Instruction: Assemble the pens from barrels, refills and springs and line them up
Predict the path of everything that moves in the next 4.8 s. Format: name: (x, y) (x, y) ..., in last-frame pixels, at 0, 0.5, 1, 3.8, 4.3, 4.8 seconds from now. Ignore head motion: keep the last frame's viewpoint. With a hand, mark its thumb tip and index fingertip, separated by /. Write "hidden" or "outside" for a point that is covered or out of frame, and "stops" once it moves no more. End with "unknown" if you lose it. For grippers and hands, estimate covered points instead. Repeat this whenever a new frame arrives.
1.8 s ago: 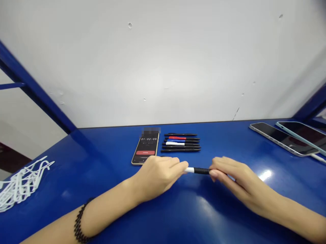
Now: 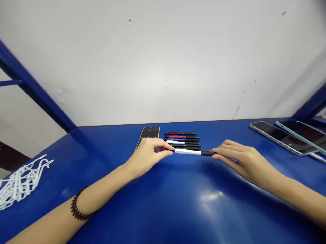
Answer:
white pen barrel with black grip: (193, 152) (190, 154) (192, 158) (186, 151) stops
left hand: (171, 151)/(175, 152) (173, 151)/(173, 140) (184, 159)/(185, 161) unknown
right hand: (217, 157)/(209, 157) (214, 163)/(209, 165) (215, 161)/(210, 158) unknown

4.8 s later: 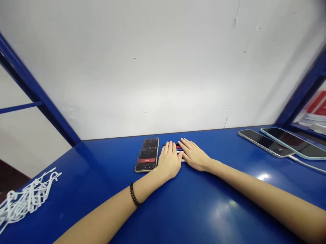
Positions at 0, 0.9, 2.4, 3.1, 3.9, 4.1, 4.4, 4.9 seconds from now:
white pen barrel with black grip: (183, 161) (183, 161) (183, 166) (182, 162) (185, 171) (183, 170) stops
black pen clicker: hidden hidden hidden (160, 165) (160, 171) (160, 173) (160, 176) hidden
left hand: (181, 152)/(175, 144) (181, 150)/(174, 141) (173, 174)/(179, 172) (167, 168)/(174, 169) (170, 175)/(172, 175) (170, 173)/(172, 173) (176, 176)/(172, 164) (172, 173)/(171, 173)
right hand: (180, 154)/(176, 146) (179, 152)/(176, 145) (198, 167)/(190, 155) (202, 162)/(198, 165) (208, 174)/(206, 176) (203, 170)/(197, 166) (202, 168)/(199, 166) (203, 167)/(199, 165)

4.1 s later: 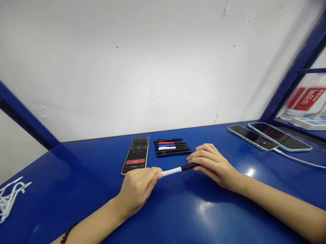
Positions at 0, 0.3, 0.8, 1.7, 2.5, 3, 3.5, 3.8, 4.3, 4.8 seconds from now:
white pen barrel with black grip: (173, 171) (173, 170) (174, 169) (171, 175) (170, 174) (169, 177) (167, 171) (167, 173) (165, 172) (168, 170)
black pen tip cone: hidden (197, 163) (199, 162) (192, 167) (193, 163) hidden hidden hidden (205, 149) (205, 154)
small metal spring: hidden hidden hidden hidden hidden hidden (189, 165) (191, 162) (195, 157) (195, 157)
left hand: (160, 175)/(162, 175) (166, 177)/(162, 165) (162, 175)/(161, 174) (167, 179)/(167, 177) (164, 173)/(161, 185) (164, 175)/(166, 180) (168, 174)/(166, 168) (161, 173)/(166, 173) (158, 173)/(165, 168) (160, 171)/(164, 170)
right hand: (195, 168)/(189, 165) (195, 167)/(191, 165) (195, 166)/(191, 164) (191, 171)/(187, 168) (193, 165)/(192, 166) (191, 175)/(187, 174) (195, 164)/(194, 168) (194, 165)/(191, 167) (202, 153)/(197, 151) (205, 158)/(200, 160)

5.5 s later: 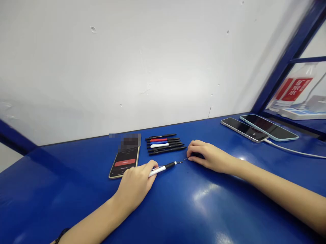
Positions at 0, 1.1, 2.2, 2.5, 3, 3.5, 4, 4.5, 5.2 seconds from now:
white pen barrel with black grip: (160, 169) (168, 161) (163, 170) (157, 176) (151, 173) (145, 160) (139, 165) (135, 166) (134, 167)
thin pen refill: (179, 162) (170, 165) stops
left hand: (152, 171)/(156, 170) (149, 166)/(153, 162) (157, 175)/(164, 157) (153, 173)/(163, 174) (152, 172)/(161, 173) (149, 164)/(151, 163) (144, 168)/(142, 175) (137, 169)/(139, 172) (137, 169)/(139, 171)
right hand: (191, 158)/(189, 160) (189, 161)/(178, 157) (174, 175)/(171, 181) (172, 183)/(165, 183) (172, 183)/(167, 184) (173, 176)/(167, 173) (173, 183)/(170, 179) (178, 185)/(173, 182) (167, 173)/(165, 179)

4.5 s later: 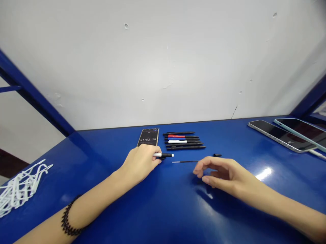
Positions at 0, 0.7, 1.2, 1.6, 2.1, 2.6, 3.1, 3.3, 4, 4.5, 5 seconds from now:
white pen barrel with black grip: (158, 155) (153, 157) (140, 144) hidden (242, 165) (242, 164) (249, 161) (241, 166) (237, 176) stops
left hand: (158, 159)/(159, 162) (158, 159)/(159, 161) (159, 147)/(156, 148) (191, 177)/(188, 150) (171, 156)/(173, 157) (173, 152)/(177, 154) (170, 152)/(174, 156) (171, 152)/(174, 156) (173, 152)/(173, 156) (185, 161)/(182, 161) (184, 156)/(180, 158)
right hand: (202, 179)/(196, 176) (189, 167)/(186, 172) (171, 153)/(167, 152) (218, 138)/(208, 141) (229, 167)/(218, 161) (230, 166)/(223, 168) (235, 149)/(229, 143) (228, 154)/(223, 150) (219, 155)/(214, 151) (217, 156)/(212, 154) (217, 157)/(211, 158)

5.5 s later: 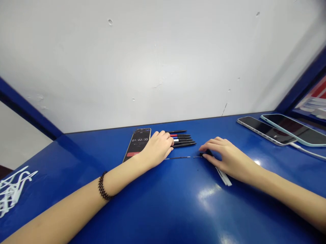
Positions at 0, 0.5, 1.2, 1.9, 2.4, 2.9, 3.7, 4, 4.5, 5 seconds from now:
black pen: (178, 145) (184, 155) (180, 174) (178, 185) (179, 191) (177, 186) (175, 177) (176, 178) (174, 182) (170, 175)
left hand: (174, 147)/(172, 147) (171, 157)/(170, 154) (165, 180)/(175, 169) (165, 187)/(179, 177) (178, 190)/(182, 220) (174, 179)/(174, 200) (170, 180)/(175, 174) (177, 179)/(172, 187) (175, 175)/(170, 195) (174, 175)/(179, 174)
right hand: (205, 154)/(200, 154) (203, 156)/(202, 165) (200, 175)/(192, 179) (197, 181)/(201, 203) (198, 190)/(206, 199) (197, 186)/(191, 187) (196, 174)/(194, 185) (195, 176)/(191, 175) (199, 175)/(195, 178) (200, 170)/(188, 168)

